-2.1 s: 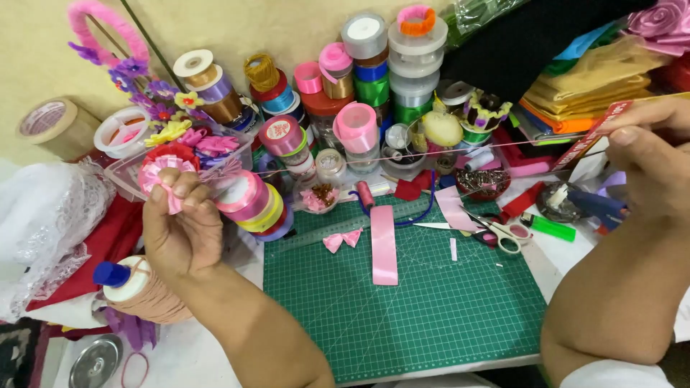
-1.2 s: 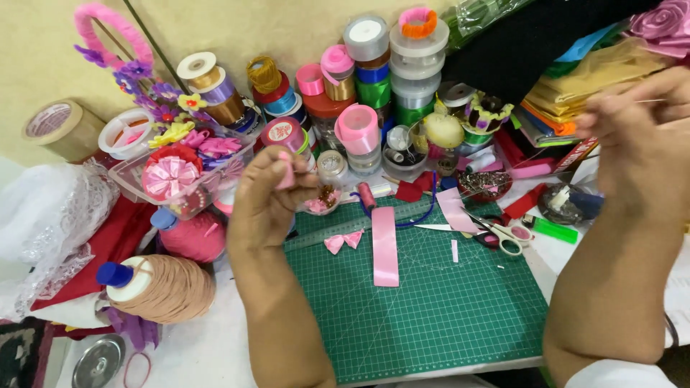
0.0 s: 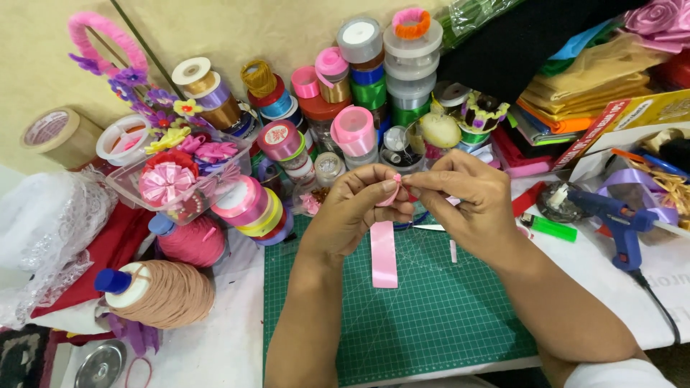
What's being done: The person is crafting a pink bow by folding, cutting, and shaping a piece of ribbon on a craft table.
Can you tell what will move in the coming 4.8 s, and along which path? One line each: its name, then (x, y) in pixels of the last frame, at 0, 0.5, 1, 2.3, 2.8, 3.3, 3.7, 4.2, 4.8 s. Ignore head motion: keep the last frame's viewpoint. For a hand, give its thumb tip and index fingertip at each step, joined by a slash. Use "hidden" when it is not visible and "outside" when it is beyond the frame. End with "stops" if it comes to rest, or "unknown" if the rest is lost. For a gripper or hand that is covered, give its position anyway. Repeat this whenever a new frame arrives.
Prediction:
folded pink ribbon bow: (390, 192) (390, 191) (399, 192) (397, 180) (314, 160) (259, 156) (370, 184) (390, 187) (389, 188)
sewing needle with pink thread: (404, 181) (404, 180) (409, 183) (436, 173) (421, 178) (409, 183) (401, 186) (403, 180) (401, 180)
left hand: (395, 184)/(403, 183) (395, 183)/(402, 182) (401, 188)/(405, 189) (404, 180)/(407, 184) (326, 155)/(327, 156) (273, 149)/(275, 149) (373, 175)/(377, 173) (396, 179)/(401, 179) (395, 180)/(400, 179)
right hand: (415, 182)/(407, 178) (416, 182)/(406, 179) (419, 182)/(408, 184) (490, 193)/(481, 190) unknown

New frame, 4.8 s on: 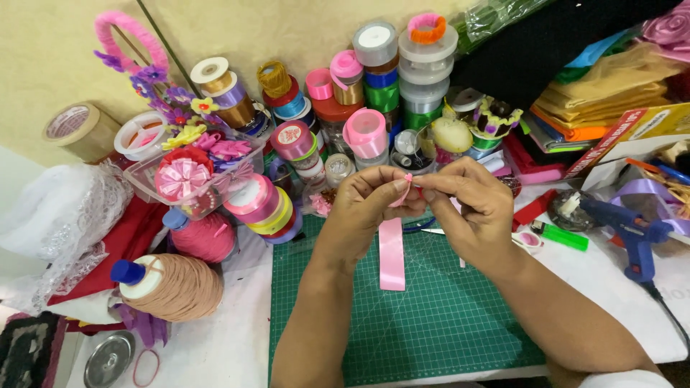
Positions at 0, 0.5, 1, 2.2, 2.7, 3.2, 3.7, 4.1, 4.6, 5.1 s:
folded pink ribbon bow: (402, 191) (409, 190) (408, 193) (324, 148) (323, 149) (373, 160) (413, 185) stops
sewing needle with pink thread: (415, 183) (419, 187) (422, 188) hidden hidden hidden (425, 185) (426, 186) (425, 186) (431, 187)
left hand: (408, 184)/(414, 183) (413, 187)/(417, 187) (422, 192)/(424, 190) (327, 151)/(333, 154) (324, 149)/(331, 153) (372, 162)/(378, 164) (415, 184)/(418, 186) (416, 184)/(418, 186) stops

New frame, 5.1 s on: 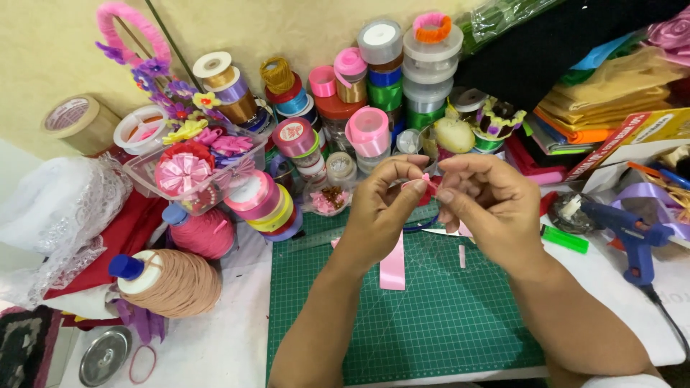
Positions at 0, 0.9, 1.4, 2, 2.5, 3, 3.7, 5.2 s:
folded pink ribbon bow: (418, 183) (343, 160) (289, 154) (296, 162) (308, 162) (318, 165) (357, 169) (385, 184)
small white-handled scissors: (506, 241) (506, 241) (506, 241) (506, 241) (506, 241) (506, 241) (482, 252) (415, 248)
sewing needle with pink thread: (434, 185) hidden hidden (514, 116) (464, 134) hidden hidden hidden
left hand: (424, 183)/(427, 183) (351, 154)/(352, 154) (293, 146)/(295, 151) (302, 157)/(304, 160) (314, 159)/(315, 160) (324, 161)/(324, 163) (363, 167)/(362, 167) (394, 183)/(393, 187)

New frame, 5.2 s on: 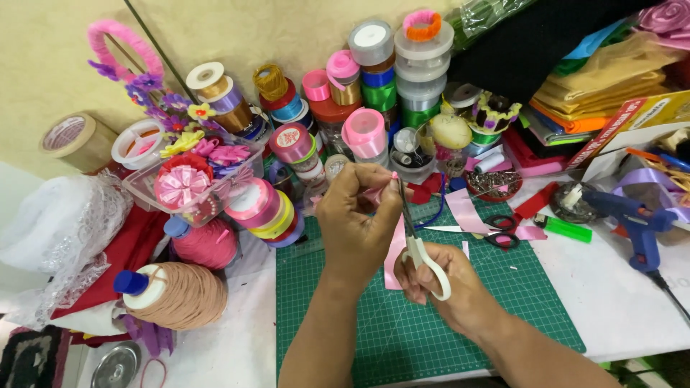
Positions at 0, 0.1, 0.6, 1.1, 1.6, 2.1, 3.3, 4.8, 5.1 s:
folded pink ribbon bow: (383, 185) (382, 185) (384, 186) (370, 188) (416, 207) (438, 196) (442, 188) (408, 170) (407, 167)
small white-handled scissors: (416, 248) (416, 248) (416, 247) (439, 309) stops
left hand: (392, 184)/(391, 188) (392, 184)/(390, 188) (390, 186)/(388, 187) (387, 186)/(369, 170) (433, 210)/(420, 148) (450, 205)/(421, 149) (446, 194)/(428, 154) (403, 182)/(396, 151) (411, 182)/(400, 150)
right hand: (415, 268)/(419, 289) (412, 268)/(409, 289) (410, 270)/(412, 285) (457, 322)/(459, 312) (430, 208)/(427, 190) (449, 199)/(455, 186) (449, 192)/(450, 184) (423, 161)/(434, 157) (418, 159)/(427, 166)

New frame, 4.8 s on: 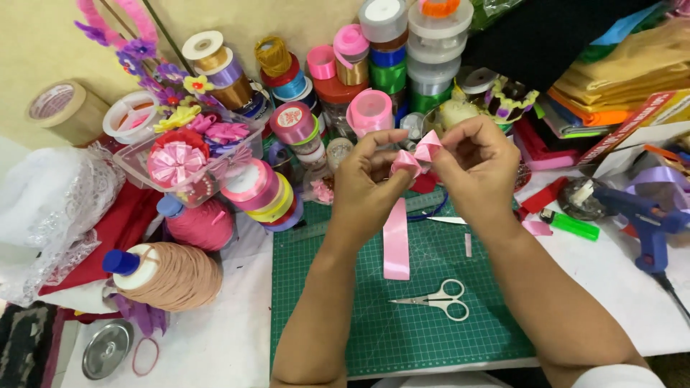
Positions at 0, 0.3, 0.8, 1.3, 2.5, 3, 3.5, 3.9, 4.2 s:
folded pink ribbon bow: (417, 155) (417, 151) (397, 153) (404, 160) (396, 158) stops
left hand: (412, 167)/(406, 133) (420, 168)/(410, 133) (417, 166)/(411, 134) (426, 173)/(423, 148) (415, 168)/(403, 130) (410, 168)/(399, 135) (405, 168)/(394, 133) (393, 152)/(395, 135) (390, 149)/(396, 137)
right hand: (434, 146)/(446, 143) (429, 144)/(439, 151) (417, 159)/(417, 153) (416, 171)/(419, 161) (419, 158)/(411, 160) (413, 164)/(408, 164) (412, 161)/(406, 166) (415, 155)/(408, 154) (416, 155)/(410, 155)

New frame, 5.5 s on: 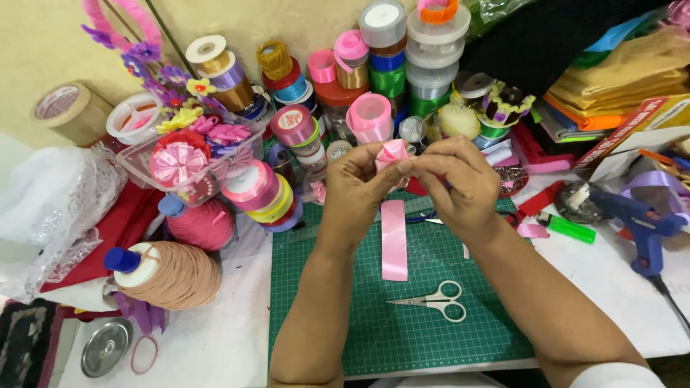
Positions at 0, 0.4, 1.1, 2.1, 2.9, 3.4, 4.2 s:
folded pink ribbon bow: (392, 155) (367, 150) (356, 150) (389, 163) (388, 158) (375, 142) (383, 155)
folded pink ribbon bow: hidden (345, 237) (350, 228) (428, 155) (416, 150) (397, 138) (408, 139)
left hand: (412, 163)/(406, 143) (386, 156)/(378, 141) (375, 155)/(359, 124) (413, 172)/(396, 132) (416, 171)/(393, 123) (394, 155)/(371, 119) (407, 160)/(357, 107)
right hand: (412, 157)/(409, 160) (386, 167)/(385, 165) (355, 222)/(358, 223) (424, 167)/(421, 164) (410, 161)/(411, 163) (395, 164)/(403, 148) (409, 155)/(410, 157)

